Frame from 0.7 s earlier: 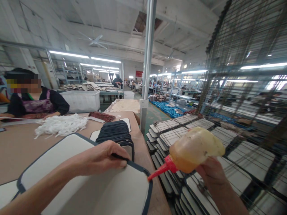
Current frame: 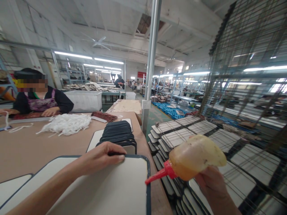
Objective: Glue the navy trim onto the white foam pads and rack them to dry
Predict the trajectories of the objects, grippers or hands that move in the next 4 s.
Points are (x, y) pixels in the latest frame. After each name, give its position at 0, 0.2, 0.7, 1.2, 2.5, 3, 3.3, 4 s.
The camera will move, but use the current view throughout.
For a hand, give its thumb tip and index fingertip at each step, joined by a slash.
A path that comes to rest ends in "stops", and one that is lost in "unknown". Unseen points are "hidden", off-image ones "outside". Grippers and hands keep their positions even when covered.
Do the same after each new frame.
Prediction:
glue squeeze bottle with red nozzle: (194, 158) (195, 159) (195, 163) (196, 162) (192, 150) (193, 154) (194, 157) (202, 162)
white foam pad with navy trim: (96, 194) (96, 193) (102, 192) (102, 188) (120, 174) (123, 170) (127, 167) (134, 164)
left hand: (127, 158)/(123, 167) (127, 156)/(123, 165) (125, 153)/(123, 160) (123, 151)/(123, 154) (115, 146)/(113, 152) (120, 141)/(117, 146) (126, 136)/(121, 141) (139, 126)/(134, 129)
right hand: (195, 164)/(192, 145) (196, 165)/(191, 144) (195, 167)/(189, 151) (195, 167)/(193, 150) (193, 154)/(196, 141) (195, 158)/(198, 143) (198, 161)/(200, 144) (206, 167)/(203, 150)

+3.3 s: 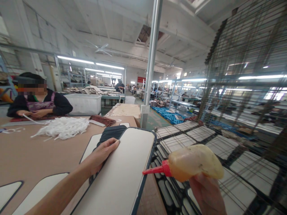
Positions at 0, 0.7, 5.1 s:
glue squeeze bottle with red nozzle: (192, 164) (199, 169) (150, 167)
white foam pad with navy trim: (123, 174) (132, 170) (119, 155)
left hand: (123, 141)/(118, 146) (137, 131)/(132, 134) unknown
right hand: (195, 168)/(198, 151) (204, 175)/(201, 157) (160, 168)/(150, 163)

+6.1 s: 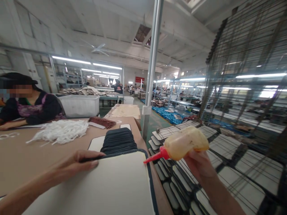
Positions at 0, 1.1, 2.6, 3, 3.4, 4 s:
glue squeeze bottle with red nozzle: (184, 144) (195, 162) (187, 161) (186, 161) (188, 159) (194, 160)
white foam pad with navy trim: (101, 191) hidden (110, 184) (111, 186) (116, 186) (120, 188)
right hand: (189, 147)/(186, 130) (195, 168)/(189, 147) (187, 164)/(195, 146) (186, 164)/(190, 147) (190, 162)/(195, 146) (194, 164)/(197, 146)

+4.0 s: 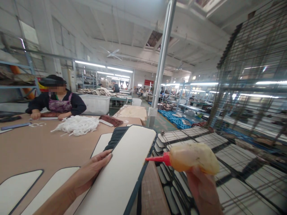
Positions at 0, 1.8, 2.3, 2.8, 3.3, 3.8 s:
glue squeeze bottle with red nozzle: (191, 158) (185, 177) (180, 139) (184, 180) (230, 173) outside
white foam pad with navy trim: (123, 172) (119, 153) (133, 151) (149, 146) (180, 160) (225, 178)
left hand: (117, 156)/(116, 152) (119, 129)/(118, 130) (131, 134)/(133, 131) (145, 142)/(146, 135) (166, 151)/(165, 141) (196, 162)/(188, 151)
right hand: (191, 162)/(196, 147) (182, 184)/(181, 172) (179, 142)/(188, 131) (194, 171)/(200, 158) (233, 185)/(243, 169) outside

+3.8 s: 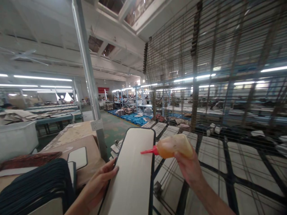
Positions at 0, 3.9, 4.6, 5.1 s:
glue squeeze bottle with red nozzle: (174, 147) hidden (118, 160) (81, 150)
white foam pad with navy trim: (132, 174) (143, 126) stops
white foam pad with navy trim: (48, 208) (48, 208) outside hidden
left hand: (122, 168)/(122, 157) (99, 187)/(91, 179) unknown

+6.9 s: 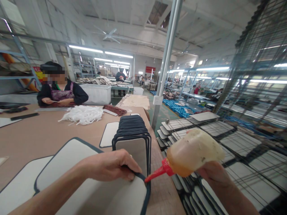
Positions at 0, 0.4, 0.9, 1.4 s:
glue squeeze bottle with red nozzle: (193, 153) (192, 151) (192, 156) (194, 163)
white foam pad with navy trim: (90, 184) (85, 182) (90, 187) (94, 190)
left hand: (135, 180)/(143, 187) (134, 167)/(141, 172) (132, 158)/(137, 163) (132, 154)/(138, 158)
right hand: (192, 160)/(192, 136) (193, 158)/(191, 142) (191, 163)/(191, 140) (196, 169)/(191, 146)

